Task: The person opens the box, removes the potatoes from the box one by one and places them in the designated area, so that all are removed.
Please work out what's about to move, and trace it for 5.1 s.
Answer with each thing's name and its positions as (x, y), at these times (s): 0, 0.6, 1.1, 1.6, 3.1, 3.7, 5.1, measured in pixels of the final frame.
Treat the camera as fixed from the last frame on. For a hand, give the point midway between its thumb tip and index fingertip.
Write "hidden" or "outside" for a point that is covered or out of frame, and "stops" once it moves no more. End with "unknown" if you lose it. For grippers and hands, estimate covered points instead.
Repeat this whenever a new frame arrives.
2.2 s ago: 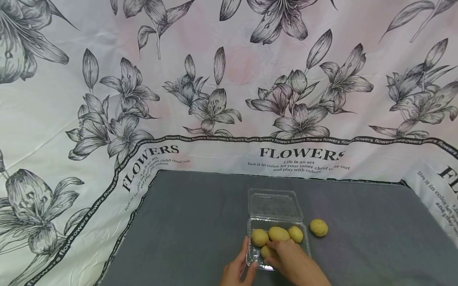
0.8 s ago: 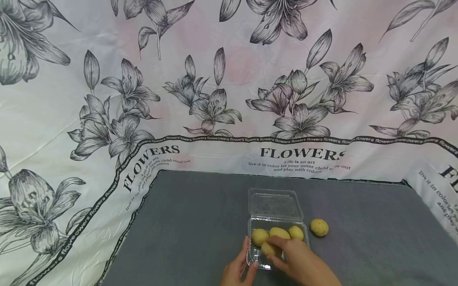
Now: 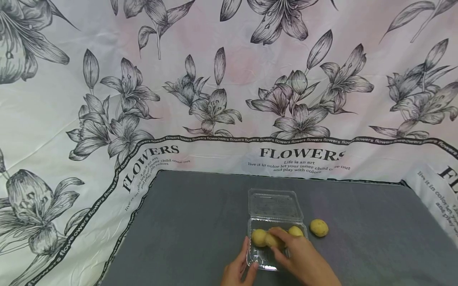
oval yellow potato: (274, 241) (278, 236) (284, 232) (289, 228) (308, 224) (317, 224) (339, 225)
right hand: (273, 238) (278, 235) (282, 231) (288, 228) (309, 223) (318, 221) (339, 222)

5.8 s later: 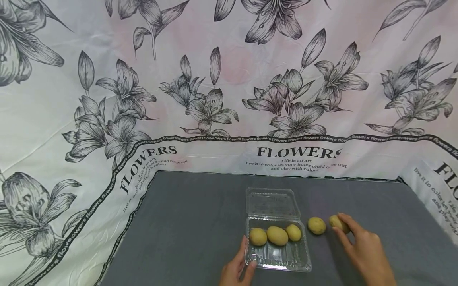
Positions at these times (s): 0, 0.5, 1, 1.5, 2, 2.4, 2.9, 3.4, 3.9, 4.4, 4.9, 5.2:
oval yellow potato: (339, 223) (339, 226) (339, 227) (339, 228) (339, 229) (339, 231) (339, 233) stops
right hand: (339, 221) (340, 222) (339, 223) (337, 224) (338, 225) (338, 226) (337, 224) (320, 222) (295, 225) (274, 233) (264, 238) (262, 238)

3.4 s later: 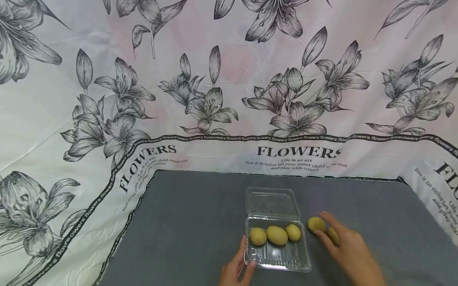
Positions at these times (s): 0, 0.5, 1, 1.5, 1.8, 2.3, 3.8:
right hand: (320, 222) (295, 225) (273, 233) (263, 237) (261, 238) stops

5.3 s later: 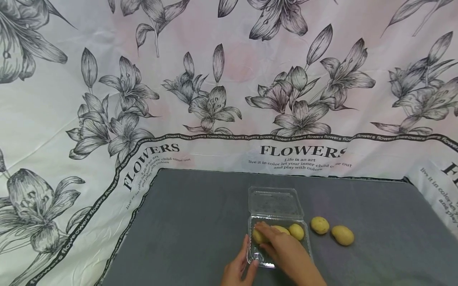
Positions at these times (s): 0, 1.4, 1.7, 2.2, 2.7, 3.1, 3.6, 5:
yellow potato: (260, 235) (263, 234) (265, 234) (269, 233) (269, 232) (271, 231) (273, 230) (286, 225)
right hand: (262, 235) (264, 234) (266, 233) (270, 231) (271, 231) (272, 231) (275, 229) (287, 223)

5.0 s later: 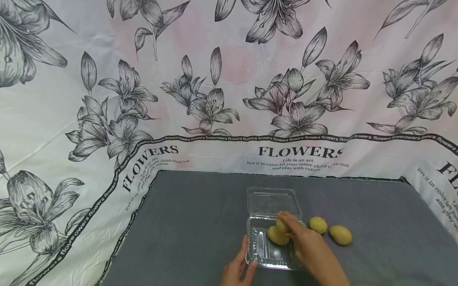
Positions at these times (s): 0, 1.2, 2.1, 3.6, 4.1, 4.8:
yellow potato: (284, 225) (297, 222) (309, 221) (342, 221) (349, 223) (361, 226)
right hand: (285, 223) (299, 220) (311, 220) (343, 221) (350, 223) (362, 224)

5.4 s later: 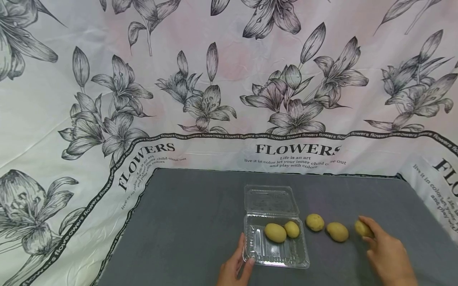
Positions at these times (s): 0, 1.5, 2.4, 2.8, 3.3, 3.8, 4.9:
large oval yellow potato: (276, 232) (276, 232) (276, 232) (276, 232) (275, 232) (275, 232) (269, 241)
right hand: (363, 226) (360, 233) (290, 225) (281, 229) (276, 230) (274, 231) (269, 240)

